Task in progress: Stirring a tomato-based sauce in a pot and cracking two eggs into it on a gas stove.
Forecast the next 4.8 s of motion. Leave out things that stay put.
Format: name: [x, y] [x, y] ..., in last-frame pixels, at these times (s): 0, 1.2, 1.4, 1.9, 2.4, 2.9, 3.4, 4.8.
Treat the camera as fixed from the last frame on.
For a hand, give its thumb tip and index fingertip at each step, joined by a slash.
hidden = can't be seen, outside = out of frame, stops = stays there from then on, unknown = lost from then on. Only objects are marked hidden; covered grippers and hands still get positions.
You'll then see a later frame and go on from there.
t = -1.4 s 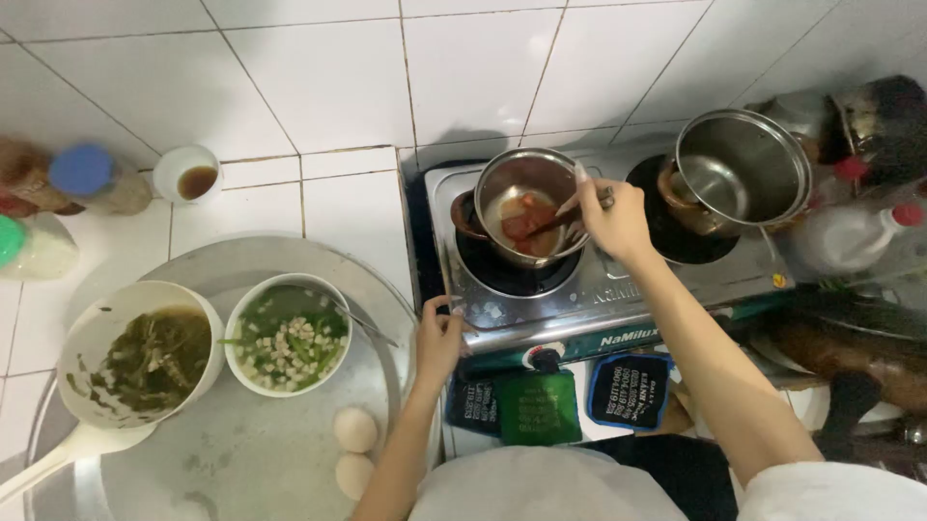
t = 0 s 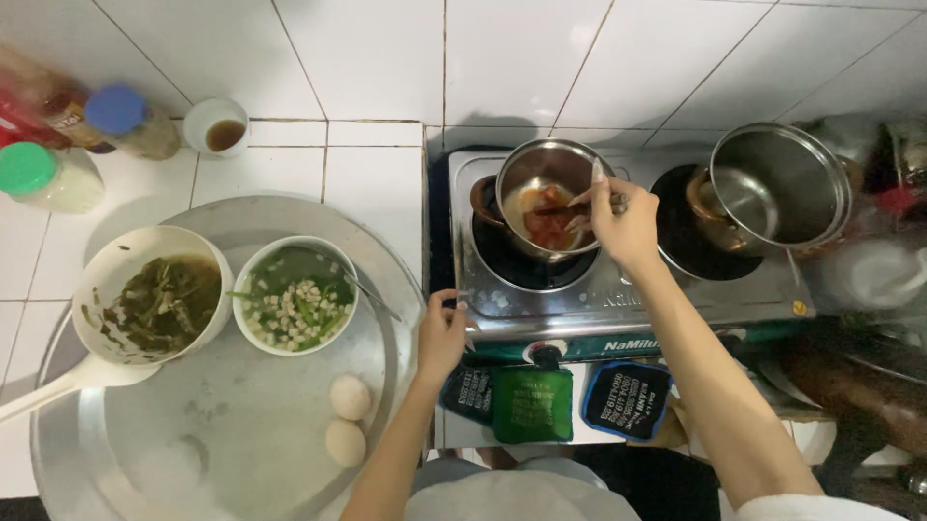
pair of dark wooden chopsticks: [579, 207] [587, 222] [594, 224] [598, 221] [592, 226] [577, 210] [596, 214] [595, 228]
left hand: [463, 303]/[458, 295] [446, 287]/[443, 281] stops
right hand: [595, 175]/[580, 198] [603, 182]/[590, 209] [605, 185]/[594, 213] [614, 180]/[602, 213] [614, 190]/[600, 216] [571, 194]/[573, 198] [593, 184]/[586, 197] [597, 186]/[593, 213]

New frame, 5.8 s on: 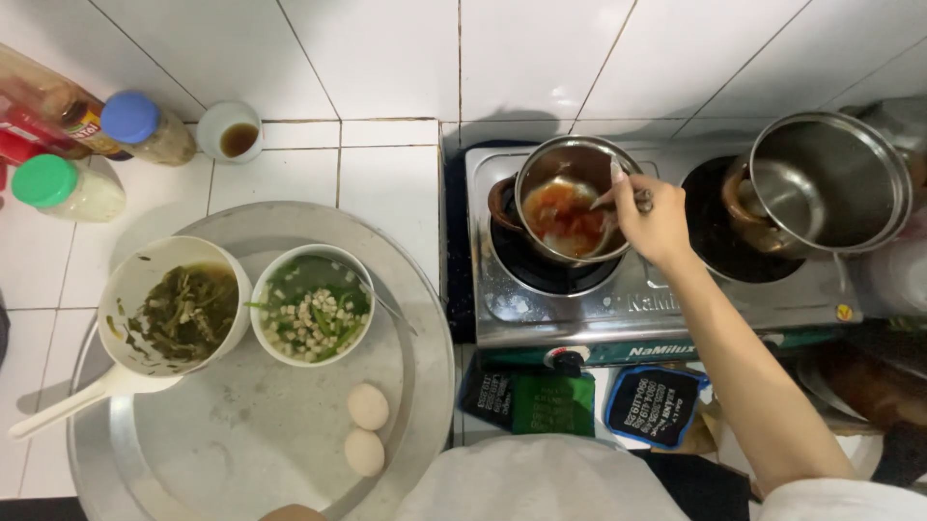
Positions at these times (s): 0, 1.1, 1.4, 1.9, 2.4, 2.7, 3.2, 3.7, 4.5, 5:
pair of dark wooden chopsticks: [616, 207] [623, 217] [603, 236] [613, 213] [627, 213] [626, 219] [619, 223] [619, 219] [620, 219] [611, 221]
left hand: outside [486, 320]/[482, 305] [444, 303]/[449, 290] [449, 302]/[456, 297] stops
right hand: [615, 173]/[607, 196] [642, 178]/[621, 206] [608, 199]/[599, 226] [619, 186]/[612, 203] [626, 191]/[618, 199] [631, 191]/[622, 211] [629, 194]/[618, 211] [616, 186]/[610, 197] [628, 185]/[619, 208] [619, 193]/[612, 211]

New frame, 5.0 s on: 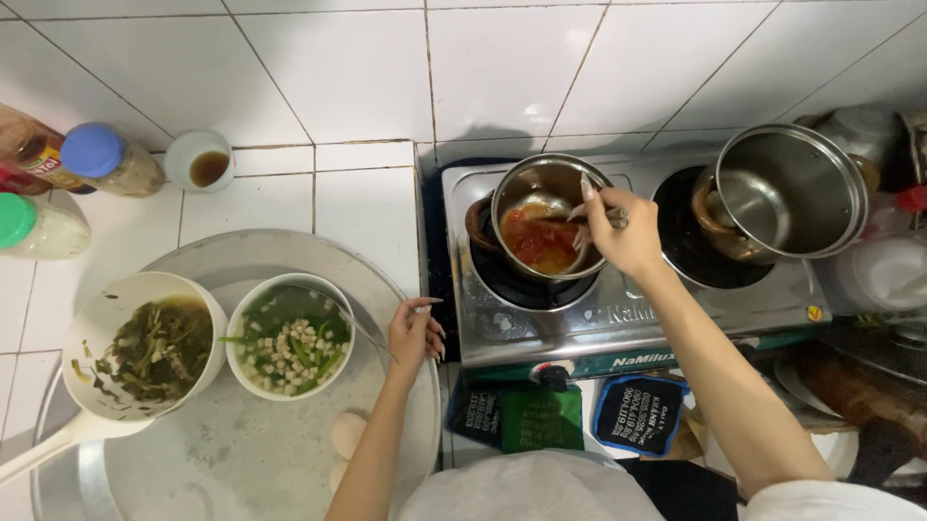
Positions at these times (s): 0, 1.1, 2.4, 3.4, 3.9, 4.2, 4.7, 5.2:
pair of dark wooden chopsticks: [578, 219] [595, 227] [597, 214] [603, 211] [610, 214] [654, 233] [707, 269] [591, 252]
left hand: [426, 309]/[432, 301] [427, 309]/[434, 300] [426, 309]/[432, 300] [425, 313]/[430, 303] [449, 322]/[452, 315] [564, 386]/[553, 404] [563, 378]/[565, 395] [497, 349]/[500, 352]
right hand: [584, 191]/[579, 209] [611, 196]/[602, 208] [612, 177]/[604, 201] [627, 168]/[606, 200] [642, 179]/[618, 205] [719, 215]/[675, 235] [803, 261]/[744, 279] [598, 211]/[584, 241]

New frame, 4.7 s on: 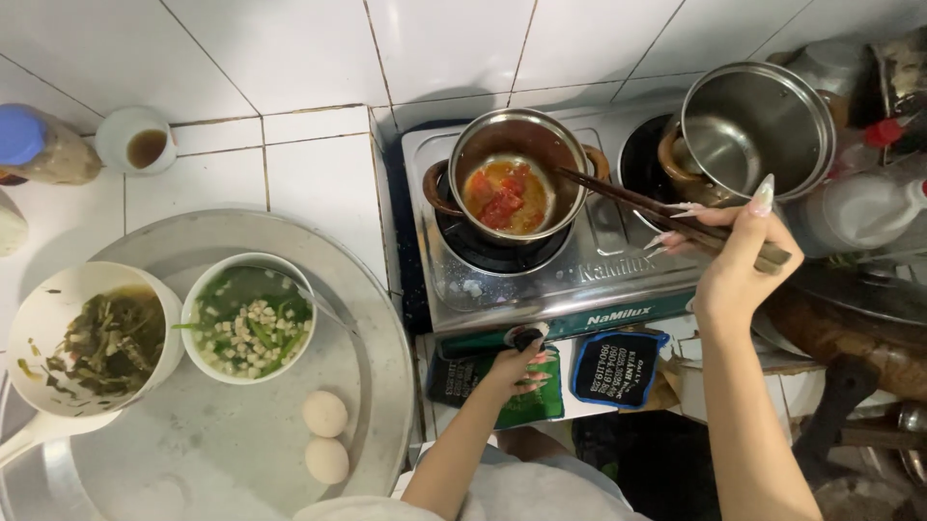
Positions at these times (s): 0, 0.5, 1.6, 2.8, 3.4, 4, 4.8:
pair of dark wooden chopsticks: [671, 216] [555, 208] [526, 173] [548, 172] [557, 185] [568, 183] [568, 169]
left hand: [540, 340]/[544, 357] [471, 316]/[475, 318] [390, 275]/[399, 274] stops
right hand: [766, 199]/[708, 223] [559, 162]/[547, 197] [530, 149]/[529, 167] [549, 149]/[543, 169] [564, 145]/[562, 166] [570, 153]/[563, 176] [572, 134]/[563, 164]

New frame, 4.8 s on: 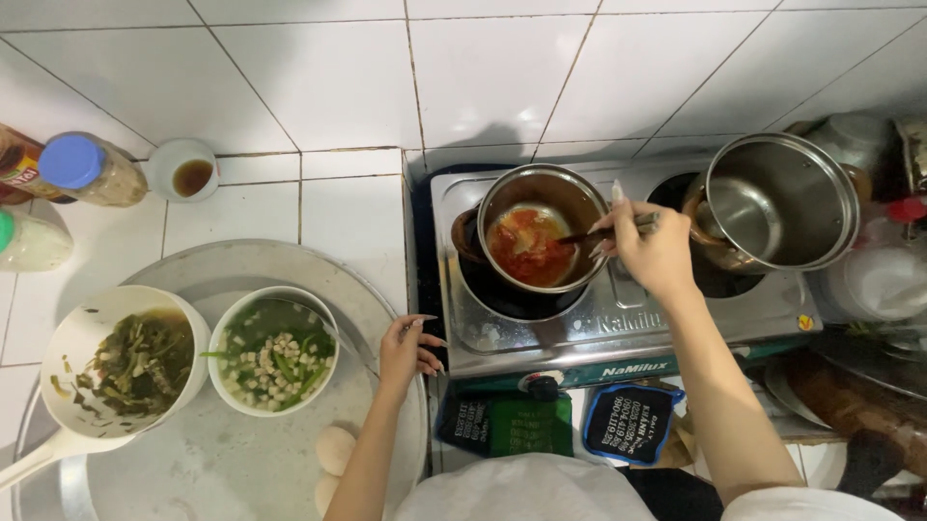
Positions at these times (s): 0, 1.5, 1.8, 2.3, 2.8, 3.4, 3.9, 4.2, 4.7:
pair of dark wooden chopsticks: [605, 232] [596, 225] [594, 213] [574, 226] [587, 211] [588, 211] [584, 205] [577, 209] [563, 218]
right hand: [612, 200]/[600, 225] [608, 181]/[594, 214] [600, 170]/[592, 206] [573, 193]/[567, 219] [586, 173]/[578, 208] [588, 171]/[583, 206] [583, 163]/[578, 200] [573, 166]/[569, 205] [558, 177]/[558, 209]

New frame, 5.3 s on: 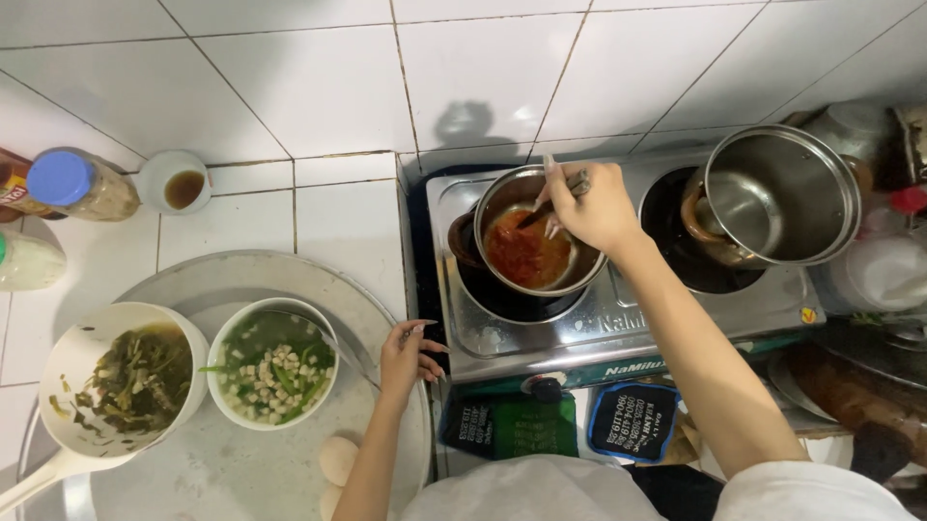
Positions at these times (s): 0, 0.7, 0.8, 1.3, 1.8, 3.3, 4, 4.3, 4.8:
pair of dark wooden chopsticks: [552, 204] [531, 208] [535, 203] [531, 205] [568, 240] [570, 227] [566, 235] [565, 248] [577, 233]
right hand: [543, 166]/[541, 203] [529, 173]/[526, 199] [534, 167]/[531, 191] [533, 171]/[529, 198] [566, 204]/[564, 236] [560, 212]/[564, 221] [560, 208]/[561, 226] [567, 212]/[567, 231] [581, 193]/[576, 216]

